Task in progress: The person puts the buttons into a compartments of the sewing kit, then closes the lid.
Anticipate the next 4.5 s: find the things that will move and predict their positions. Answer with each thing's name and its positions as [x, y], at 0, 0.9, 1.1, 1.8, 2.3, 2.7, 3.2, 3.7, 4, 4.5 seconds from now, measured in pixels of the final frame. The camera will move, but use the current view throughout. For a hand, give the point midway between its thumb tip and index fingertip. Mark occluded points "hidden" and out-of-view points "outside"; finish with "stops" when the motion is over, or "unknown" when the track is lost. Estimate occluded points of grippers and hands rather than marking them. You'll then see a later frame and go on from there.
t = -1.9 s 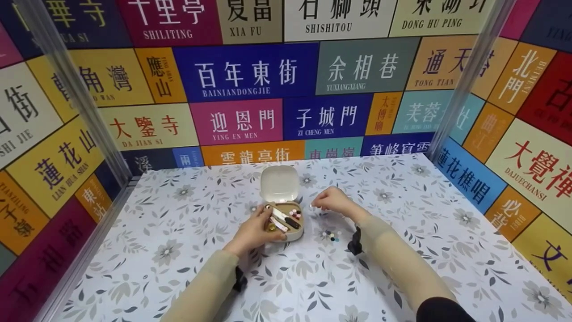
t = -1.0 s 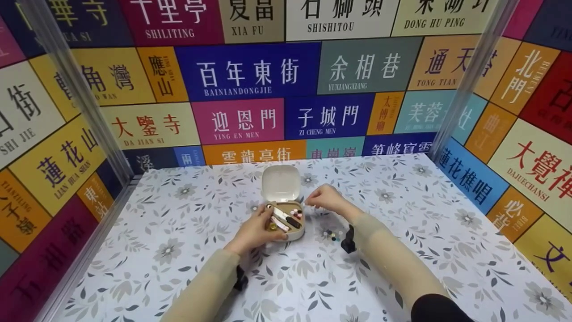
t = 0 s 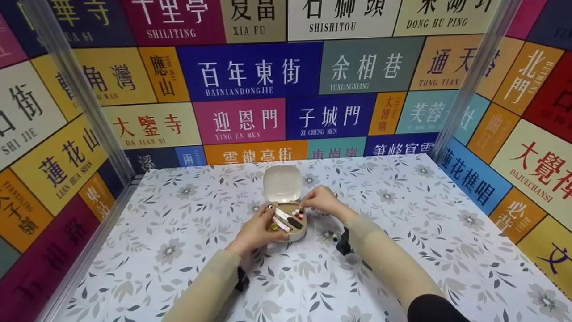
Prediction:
right hand: [306, 201] [305, 204] [305, 203] [307, 206] [307, 203] [318, 201] [336, 209] [344, 217] [345, 224] [348, 229]

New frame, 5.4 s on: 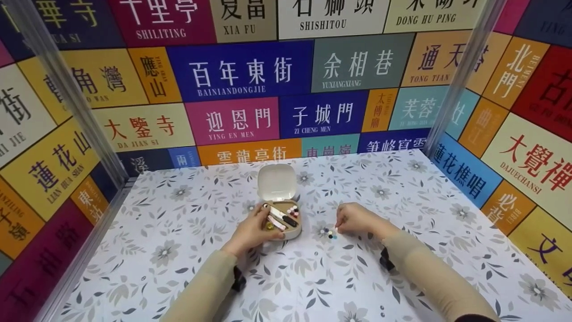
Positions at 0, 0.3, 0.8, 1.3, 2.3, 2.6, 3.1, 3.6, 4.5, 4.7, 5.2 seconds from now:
cream-headed pin: [334, 229] [333, 227] [335, 226] [334, 223] [332, 216] [330, 215] [327, 214] [323, 211] [314, 210] [312, 210] [308, 209]
right hand: [343, 225] [342, 222] [340, 219] [339, 215] [336, 210] [334, 209] [332, 207] [328, 205] [317, 204] [316, 203] [312, 202]

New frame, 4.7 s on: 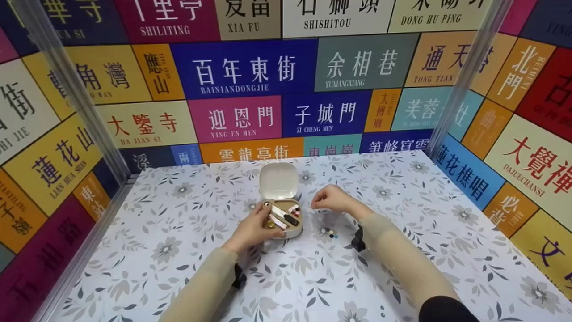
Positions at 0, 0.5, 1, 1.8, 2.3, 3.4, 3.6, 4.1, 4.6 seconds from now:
cream-headed pin: [314, 209] [310, 208] [303, 205] [295, 204] [291, 205] [287, 205] stops
right hand: [318, 203] [313, 201] [309, 200] [300, 199] [296, 200] [292, 202] stops

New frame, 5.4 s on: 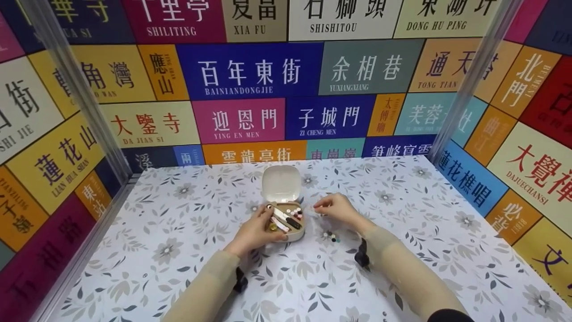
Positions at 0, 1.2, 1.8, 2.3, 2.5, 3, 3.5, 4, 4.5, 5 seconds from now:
light blue-headed pin: [338, 240] [338, 240] [338, 240] [338, 239] [337, 237] [337, 235] [337, 235] [337, 229] [332, 224] [329, 218]
right hand: [320, 204] [340, 228] [342, 232] [342, 232] [343, 233] [342, 234] [344, 233] [342, 222] [338, 217] [334, 213]

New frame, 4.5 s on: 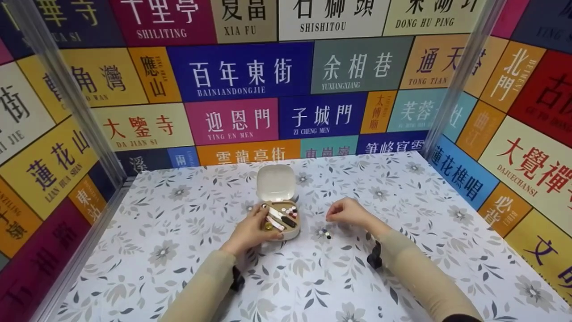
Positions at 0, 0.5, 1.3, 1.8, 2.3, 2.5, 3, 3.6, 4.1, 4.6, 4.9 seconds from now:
light blue-headed pin: [327, 221] [323, 216] [317, 214] [313, 211] [308, 207] [307, 208] [300, 204] [296, 202] [293, 201] stops
right hand: [332, 214] [328, 210] [322, 207] [317, 203] [312, 200] [312, 201] [306, 197] [303, 195] [300, 195] [299, 196] [297, 198]

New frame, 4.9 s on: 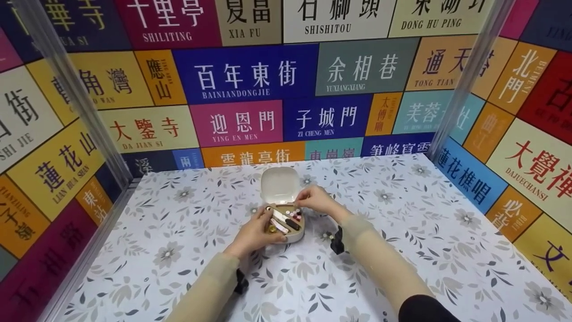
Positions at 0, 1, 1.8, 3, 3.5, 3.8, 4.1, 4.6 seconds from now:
right hand: [301, 200] [297, 204] [295, 205] [311, 204] [328, 209] [336, 214] [336, 220] [336, 228]

